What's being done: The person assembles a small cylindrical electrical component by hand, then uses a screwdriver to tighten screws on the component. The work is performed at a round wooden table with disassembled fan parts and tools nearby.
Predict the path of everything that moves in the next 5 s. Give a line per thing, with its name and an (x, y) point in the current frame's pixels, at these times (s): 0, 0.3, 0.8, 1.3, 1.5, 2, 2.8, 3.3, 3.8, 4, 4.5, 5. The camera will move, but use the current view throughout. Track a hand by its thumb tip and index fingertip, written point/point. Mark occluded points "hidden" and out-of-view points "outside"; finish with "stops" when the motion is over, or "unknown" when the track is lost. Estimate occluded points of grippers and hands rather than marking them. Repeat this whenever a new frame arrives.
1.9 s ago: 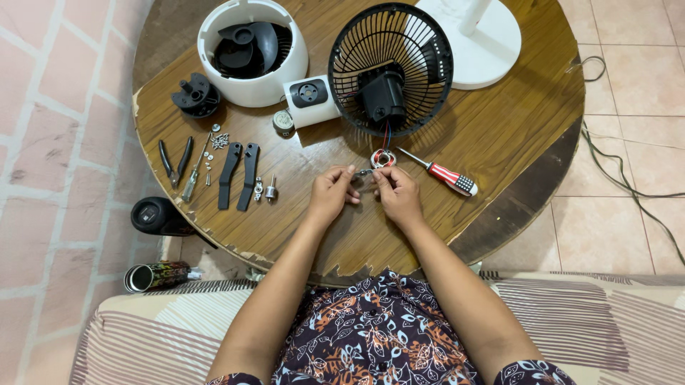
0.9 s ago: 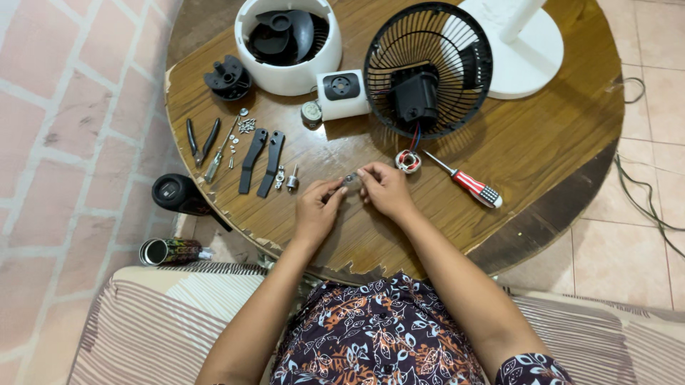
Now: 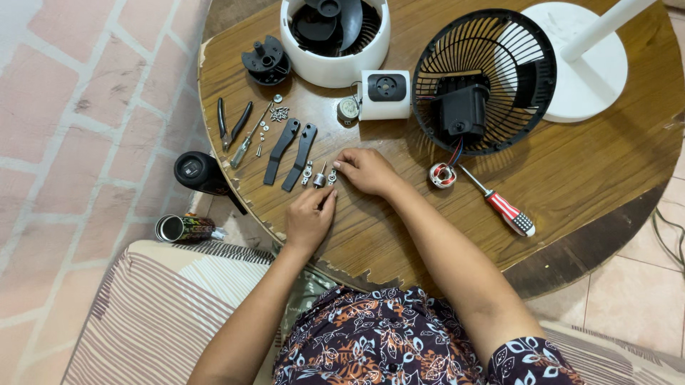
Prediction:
left hand: (334, 193)/(331, 187) (331, 190)/(330, 184) (350, 198)/(349, 189) (416, 203)/(414, 185) (430, 197)/(430, 169) (435, 189)/(439, 169) (440, 181)/(435, 169) (436, 175)/(422, 177) (434, 173)/(428, 167) (428, 176)/(427, 163) (401, 222)/(395, 183) (399, 226)/(394, 186)
right hand: (334, 163)/(338, 164) (335, 167)/(340, 164) (372, 184)/(371, 174) (447, 194)/(467, 181) (441, 190)/(467, 172) (438, 193)/(460, 175) (441, 195)/(452, 181) (448, 181)/(446, 182) (447, 187)/(446, 174) (449, 192)/(456, 174) (438, 238)/(465, 203) (432, 240)/(461, 205)

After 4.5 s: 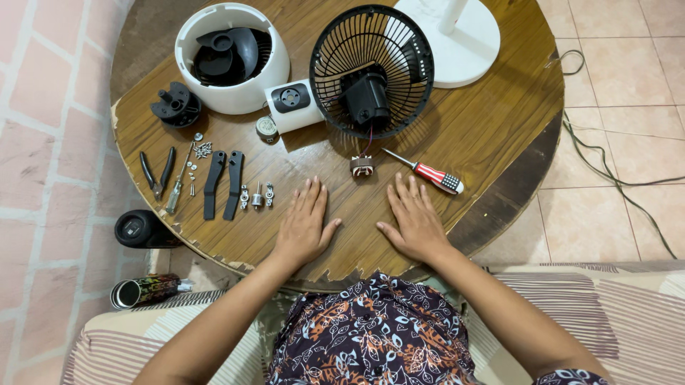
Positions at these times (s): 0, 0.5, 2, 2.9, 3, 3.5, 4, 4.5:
wired motor stator with copper coils: (362, 166) (362, 166) (362, 166) (362, 166) (362, 166) (364, 168) (372, 174) (385, 171)
small metal bearing bracket: (270, 195) (270, 195) (258, 199) (333, 189) (341, 188) (335, 161) (345, 155) (366, 162)
left hand: (339, 220)/(322, 185) (338, 225)/(322, 189) (251, 228)/(248, 220) (333, 201)/(329, 193) (338, 198)/(336, 191) (330, 168)/(330, 163) (344, 161)/(345, 156) (358, 171)/(360, 163)
right hand: (377, 224)/(391, 184) (374, 228)/(390, 186) (263, 191)/(254, 189) (349, 191)/(341, 186) (353, 193)/(346, 188) (348, 181)/(372, 157) (357, 183)/(376, 162) (376, 184)/(391, 159)

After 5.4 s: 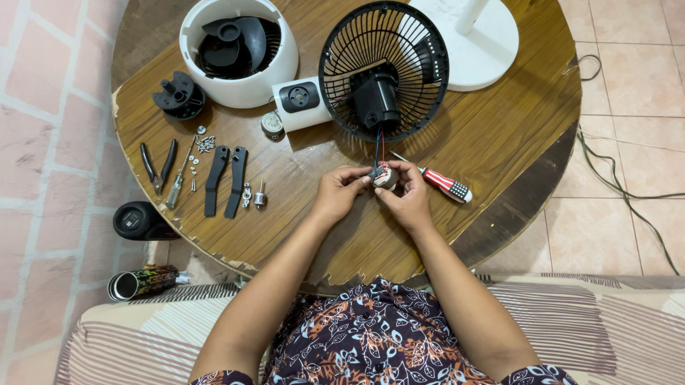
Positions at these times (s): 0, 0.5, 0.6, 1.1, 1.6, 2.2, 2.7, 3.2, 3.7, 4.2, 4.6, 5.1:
wired motor stator with copper coils: (385, 178) (382, 180) (381, 181) (379, 182) (381, 180) (381, 181) (382, 180) (385, 177) (394, 175) (401, 177) (389, 174) (374, 177)
small metal bearing bracket: (376, 173) (375, 174) (375, 174) (375, 177) (377, 175) (377, 175) (378, 175) (378, 174) (389, 170) (395, 171) (385, 169) hidden
left hand: (368, 179)/(371, 169) (367, 178)/(370, 169) (368, 178)/(370, 170) (365, 181)/(369, 173) (365, 181)/(369, 173) (366, 181)/(370, 174) (367, 181)/(372, 174) (365, 184)/(373, 170) (388, 192)/(382, 175) (392, 191)/(386, 182) (373, 189)/(371, 175) (360, 186)/(358, 175)
right hand: (377, 190)/(389, 165) (374, 193)/(381, 166) (374, 193)/(380, 165) (372, 195)/(378, 166) (373, 194)/(383, 166) (373, 195)/(386, 171) (374, 194)/(388, 172) (380, 187)/(393, 169) (398, 174)/(404, 160) (409, 175)/(405, 161) (384, 183)/(399, 164) (369, 185)/(386, 172)

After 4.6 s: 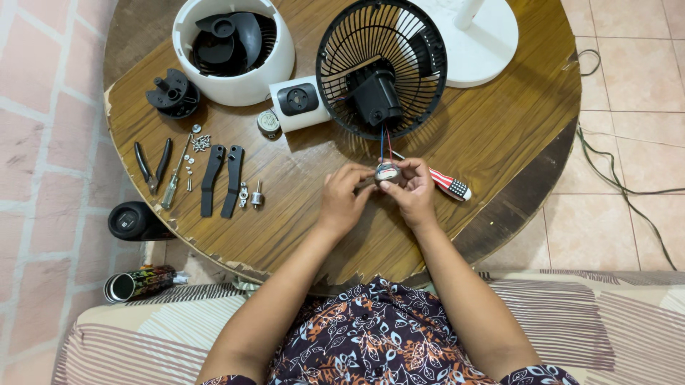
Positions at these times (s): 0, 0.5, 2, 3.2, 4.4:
wired motor stator with copper coils: (389, 173) (374, 176) (358, 175) (358, 175) (366, 167)
cylindrical metal rotor with shaft: (257, 198) (257, 198) hidden (267, 195) (401, 165)
left hand: (373, 188)/(371, 174) (360, 186)/(358, 174) (266, 202)/(261, 195) (273, 201)/(263, 190) (368, 180)/(367, 152)
right hand: (384, 182)/(399, 163) (369, 184)/(386, 171) (306, 190)/(306, 183) (289, 187)/(283, 181) (415, 164)/(408, 168)

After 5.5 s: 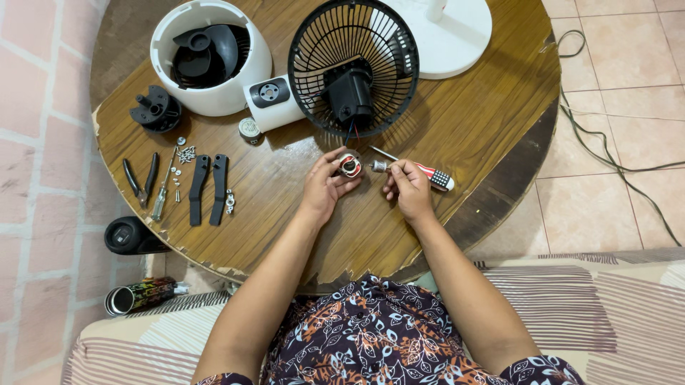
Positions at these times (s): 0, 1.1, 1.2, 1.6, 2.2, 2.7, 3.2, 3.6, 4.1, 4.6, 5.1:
cylindrical metal rotor with shaft: (379, 166) (367, 169) (366, 170) (364, 172) (360, 171) (360, 168) stops
left hand: (335, 162)/(343, 149) (352, 165)/(349, 161) (351, 166)/(349, 161) (353, 168)/(350, 163) (354, 169)/(351, 162) (352, 168)/(349, 161) stops
right hand: (395, 164)/(388, 169) (382, 172)/(381, 171) (379, 174)/(380, 171) (375, 180)/(375, 175) (369, 176)/(374, 176) (364, 174)/(372, 175) (363, 171)/(370, 173) (363, 173)/(373, 172) (362, 167)/(371, 172) (363, 171)/(368, 171) (365, 172)/(368, 168)

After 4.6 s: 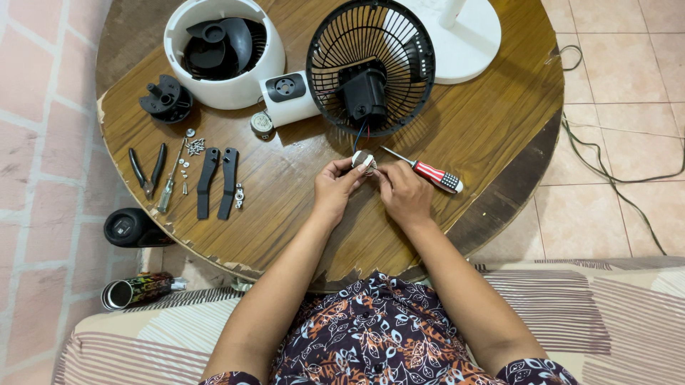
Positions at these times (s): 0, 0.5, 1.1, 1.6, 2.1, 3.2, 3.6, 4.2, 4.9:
left hand: (361, 165)/(357, 160) (361, 166)/(357, 159) (364, 170)/(357, 160) (373, 180)/(360, 169) (370, 178)/(356, 169) (358, 172)/(352, 164) (360, 173)/(351, 166) (364, 174)/(356, 167) (364, 178)/(351, 174)

